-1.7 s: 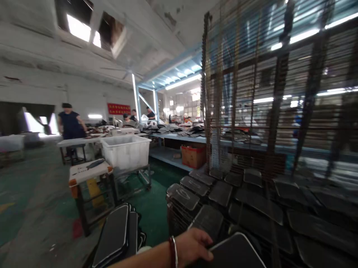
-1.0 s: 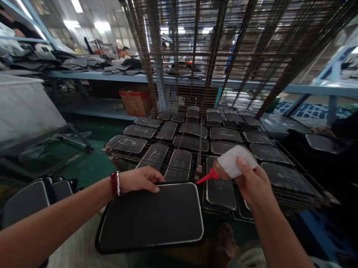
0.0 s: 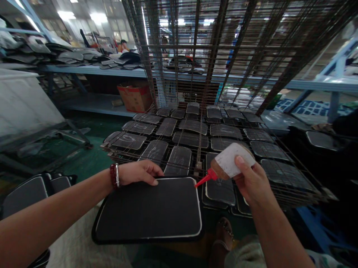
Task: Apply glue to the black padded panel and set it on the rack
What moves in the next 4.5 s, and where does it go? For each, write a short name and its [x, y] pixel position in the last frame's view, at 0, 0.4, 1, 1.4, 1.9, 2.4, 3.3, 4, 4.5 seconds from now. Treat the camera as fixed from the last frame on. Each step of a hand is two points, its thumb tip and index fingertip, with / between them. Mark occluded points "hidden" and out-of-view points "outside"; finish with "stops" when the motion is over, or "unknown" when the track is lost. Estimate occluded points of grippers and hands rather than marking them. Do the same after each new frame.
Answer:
black padded panel: [148, 209] [147, 204] [147, 197] [157, 195] [160, 195] [159, 191] [161, 178] [159, 159] [164, 154]
glue bottle with red nozzle: [229, 162] [232, 163] [235, 163] [242, 156] [241, 156] [231, 160] [211, 173] [213, 171] [232, 162]
left hand: [159, 186]/[166, 184] [157, 181]/[164, 178] [154, 173]/[160, 170] [156, 172]/[158, 166] [158, 172]/[159, 167] [156, 171]/[157, 165] [153, 165]/[152, 159] [148, 155]/[149, 150] [151, 156]/[150, 153]
right hand: [236, 157]/[235, 150] [239, 160]/[238, 151] [243, 159]/[241, 151] [251, 152]/[249, 149] [247, 153]/[247, 149] [238, 156]/[238, 152] [216, 169]/[218, 162] [219, 167]/[220, 161] [236, 159]/[239, 155]

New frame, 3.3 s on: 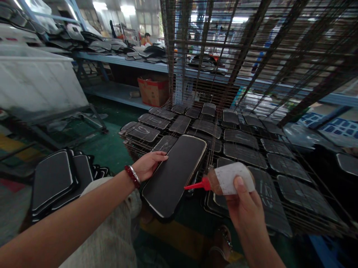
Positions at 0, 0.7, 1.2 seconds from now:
black padded panel: [175, 173] [175, 155] [180, 151]
glue bottle with red nozzle: [229, 179] [233, 178] [255, 173]
left hand: [169, 160]/[168, 154] [165, 149]/[166, 145] [167, 151]/[167, 147]
right hand: [238, 177]/[238, 169] [241, 175]/[240, 169] [262, 170]/[263, 166]

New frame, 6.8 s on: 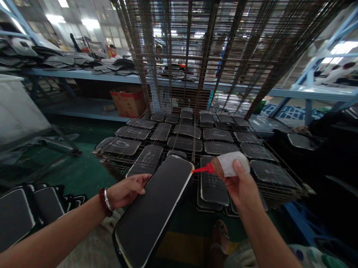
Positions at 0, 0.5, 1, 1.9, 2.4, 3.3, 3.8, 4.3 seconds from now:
black padded panel: [154, 208] [158, 200] [159, 192] [160, 169] [164, 165] [177, 187] [173, 174] [170, 143]
glue bottle with red nozzle: [228, 165] [222, 170] [213, 176] [212, 179] [209, 178] [215, 170] [215, 170] [232, 158]
left hand: [145, 195]/[159, 180] [149, 189]/[161, 176] [150, 183]/[159, 171] [148, 171]/[154, 160] [156, 171]/[154, 162] [166, 185]/[167, 173] [162, 172]/[165, 162] [165, 141]/[166, 139]
right hand: [235, 161]/[234, 157] [227, 167]/[226, 162] [218, 172]/[217, 167] [218, 174]/[217, 168] [216, 171]/[214, 168] [219, 171]/[225, 160] [224, 161]/[222, 160] [238, 154]/[236, 151]

